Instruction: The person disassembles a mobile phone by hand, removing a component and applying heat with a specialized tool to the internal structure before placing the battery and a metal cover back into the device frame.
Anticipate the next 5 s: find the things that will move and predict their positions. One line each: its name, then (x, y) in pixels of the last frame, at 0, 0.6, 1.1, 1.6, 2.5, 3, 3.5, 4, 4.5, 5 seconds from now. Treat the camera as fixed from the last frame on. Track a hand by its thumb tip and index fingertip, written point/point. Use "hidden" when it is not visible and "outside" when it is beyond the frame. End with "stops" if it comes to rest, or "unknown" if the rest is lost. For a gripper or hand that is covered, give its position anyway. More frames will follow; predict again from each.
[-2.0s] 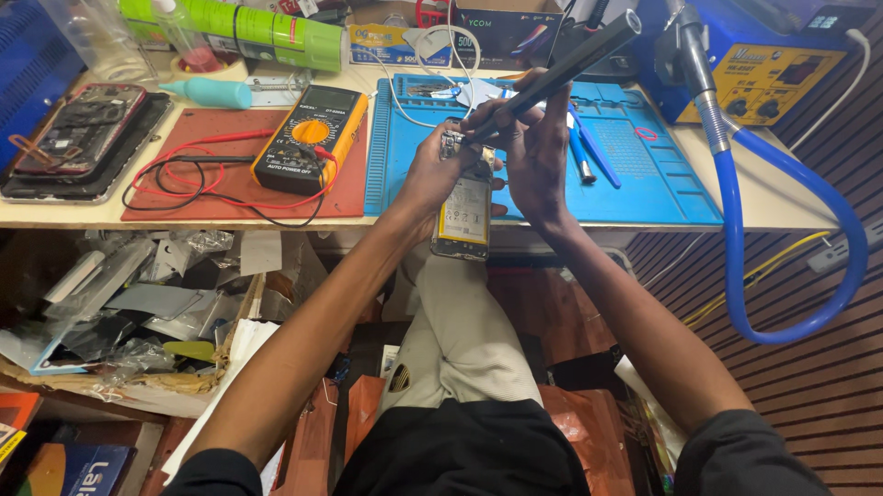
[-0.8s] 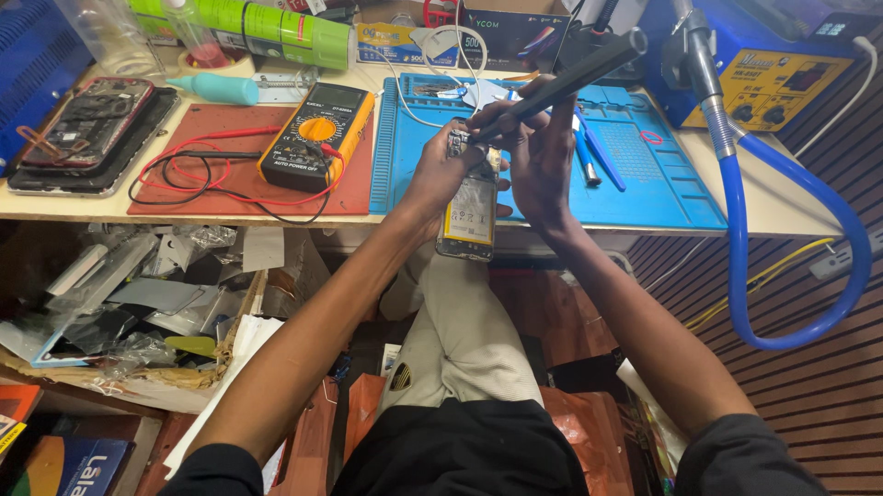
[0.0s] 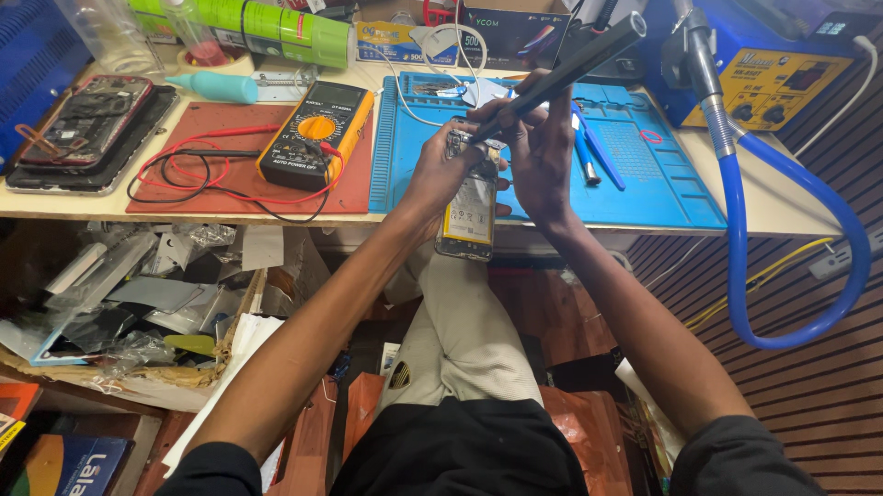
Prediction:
right hand: (500, 109)/(526, 74) (493, 107)/(511, 79) (493, 105)/(509, 84) (494, 106)/(510, 85) (492, 115)/(505, 81) (492, 111)/(504, 84) (494, 110)/(504, 92) stops

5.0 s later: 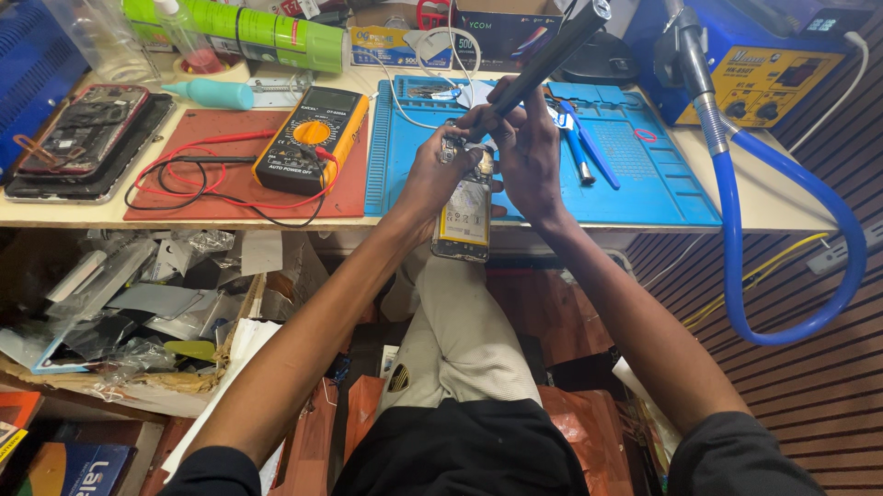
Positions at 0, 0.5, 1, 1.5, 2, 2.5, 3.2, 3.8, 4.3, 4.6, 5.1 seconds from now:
opened phone with yellow-edged battery: (465, 203) (465, 203) (464, 202) (465, 202) (465, 203) (466, 203) (436, 174) (410, 168) (380, 145) (367, 140) (371, 145)
long gray pen-style screwdriver: (544, 65) (542, 65) (543, 65) (547, 64) (551, 63) (551, 64) (604, 66) (571, 133) (581, 149) stops
black phone midframe cover: hidden hidden hidden hidden hidden hidden (495, 148) (495, 148) (482, 142) (564, 126) (574, 115)
left hand: (482, 147)/(476, 134) (482, 147)/(474, 134) (483, 147)/(475, 135) (483, 148)/(475, 137) (485, 148)/(478, 136) (483, 147)/(475, 136) (444, 123)/(445, 111) (406, 103)/(418, 109) (357, 75)/(376, 84) (344, 66)/(364, 77) (349, 69)/(372, 82)
right hand: (489, 116)/(495, 93) (487, 112)/(496, 94) (487, 115)/(495, 91) (488, 114)/(497, 93) (489, 116)/(497, 90) (484, 116)/(493, 94) (593, 49)/(595, 43) (576, 161)/(591, 139) (520, 164)/(516, 157) (531, 122)/(533, 115) (559, 112)/(564, 105)

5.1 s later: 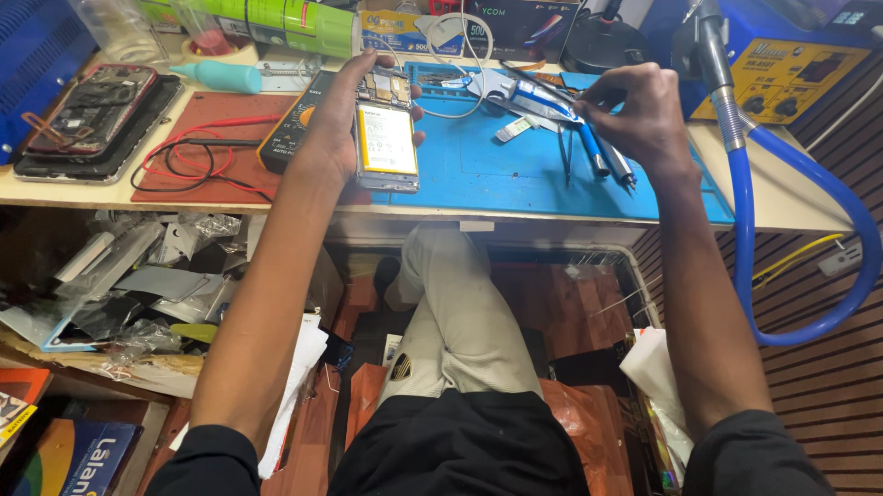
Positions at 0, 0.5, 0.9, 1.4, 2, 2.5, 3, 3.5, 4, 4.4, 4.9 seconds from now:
opened phone with yellow-edged battery: (386, 131) (434, 154) (435, 162) (436, 155) (453, 167) (451, 160) (432, 136) (440, 145) (438, 148) (440, 160) (439, 163)
black phone midframe cover: (596, 105) (495, 156) (505, 161) stops
left hand: (367, 52)/(389, 66) (426, 82)/(445, 94) (435, 92)/(448, 103) (422, 82)/(446, 95) (440, 89)/(468, 105) (433, 80)/(469, 94) (406, 58)/(442, 66) (417, 69)/(453, 79) (413, 72)/(451, 80) (427, 74)/(466, 98) (426, 78)/(466, 102)
right hand: (579, 102)/(584, 95) (524, 156)/(502, 129) (584, 149)/(588, 132) (617, 128)/(608, 112) (600, 137)/(579, 122) (601, 117)/(595, 104) (343, 444)/(297, 402) (323, 442)/(301, 408) (365, 492)/outside (564, 193)/(544, 183) (536, 198)/(534, 188)

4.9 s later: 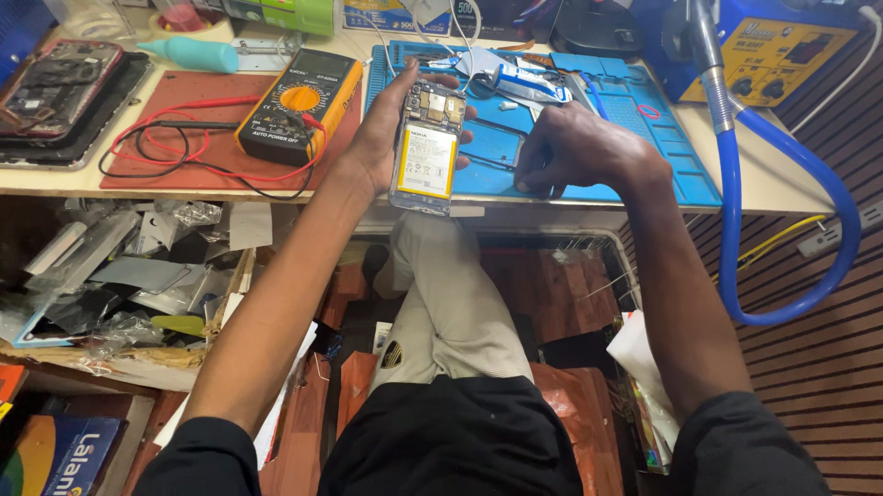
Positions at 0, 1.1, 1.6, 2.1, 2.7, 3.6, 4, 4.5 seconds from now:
opened phone with yellow-edged battery: (426, 149) (460, 164) stops
left hand: (410, 59)/(452, 85) (452, 87)/(499, 102) (459, 88)/(498, 111) stops
right hand: (526, 183)/(524, 173) (492, 89)/(498, 83) (483, 95)/(489, 88) stops

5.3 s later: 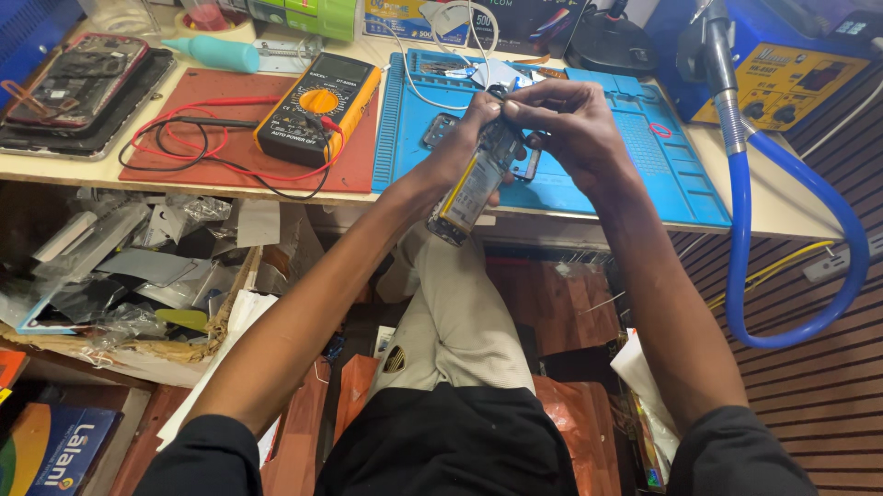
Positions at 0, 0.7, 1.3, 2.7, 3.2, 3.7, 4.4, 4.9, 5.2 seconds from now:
long gray pen-style screwdriver: (618, 148) (618, 148) (607, 135) (610, 56) (600, 62) (606, 59) (614, 57) stops
left hand: (492, 100)/(514, 116) (478, 105)/(517, 131) (467, 108)/(494, 108) (470, 102)/(497, 98) (470, 101)/(496, 96) (472, 98)/(501, 99) (474, 93)/(501, 101) (479, 89)/(503, 98) (483, 90)/(503, 95)
right hand: (514, 112)/(510, 101) (504, 115)/(497, 102) (601, 148)/(623, 133) (577, 61)/(577, 52) (558, 68)/(573, 51) (554, 69)/(570, 52) (550, 70)/(571, 52) stops

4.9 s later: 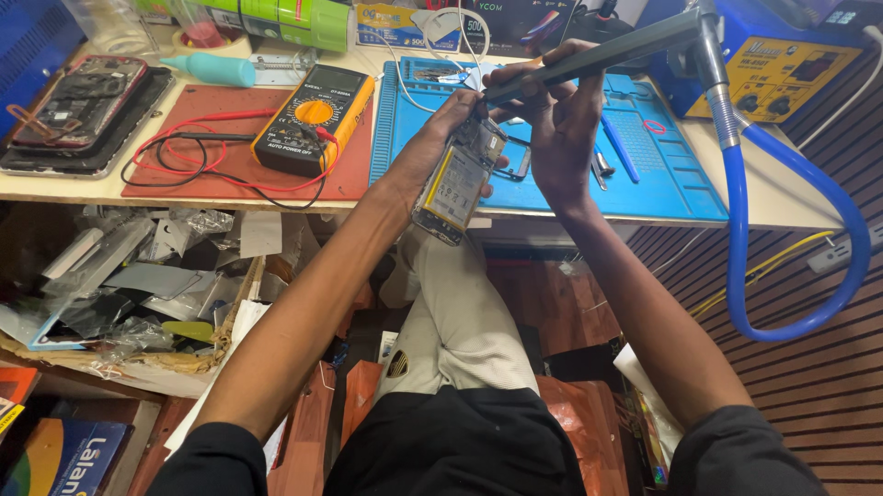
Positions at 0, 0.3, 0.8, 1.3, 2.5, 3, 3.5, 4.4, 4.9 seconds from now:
opened phone with yellow-edged battery: (457, 179) (458, 178) (459, 178) (457, 179) (457, 178) (453, 162) (443, 146) (409, 128) (436, 140)
long gray pen-style screwdriver: (590, 62) (594, 58) (590, 60) (589, 62) (588, 62) (588, 46) (584, 134) (584, 171) (584, 171)
black phone midframe cover: (509, 157) (509, 157) (509, 157) (509, 157) (509, 157) (509, 157) (509, 157) (496, 131) (504, 79)
left hand: (466, 92)/(491, 99) (470, 92)/(492, 96) (456, 99)/(490, 102) (459, 101)/(493, 99) (458, 101)/(490, 98) (433, 94)/(475, 102) (400, 86)/(460, 93) (355, 63)/(398, 76) (388, 66)/(443, 86)
right hand: (529, 76)/(551, 53) (532, 74)/(552, 52) (529, 73)/(548, 53) (527, 77)/(549, 55) (526, 75)/(549, 53) (575, 39)/(593, 20) (572, 157)/(597, 136) (529, 156)/(531, 105) (537, 99)/(540, 66)

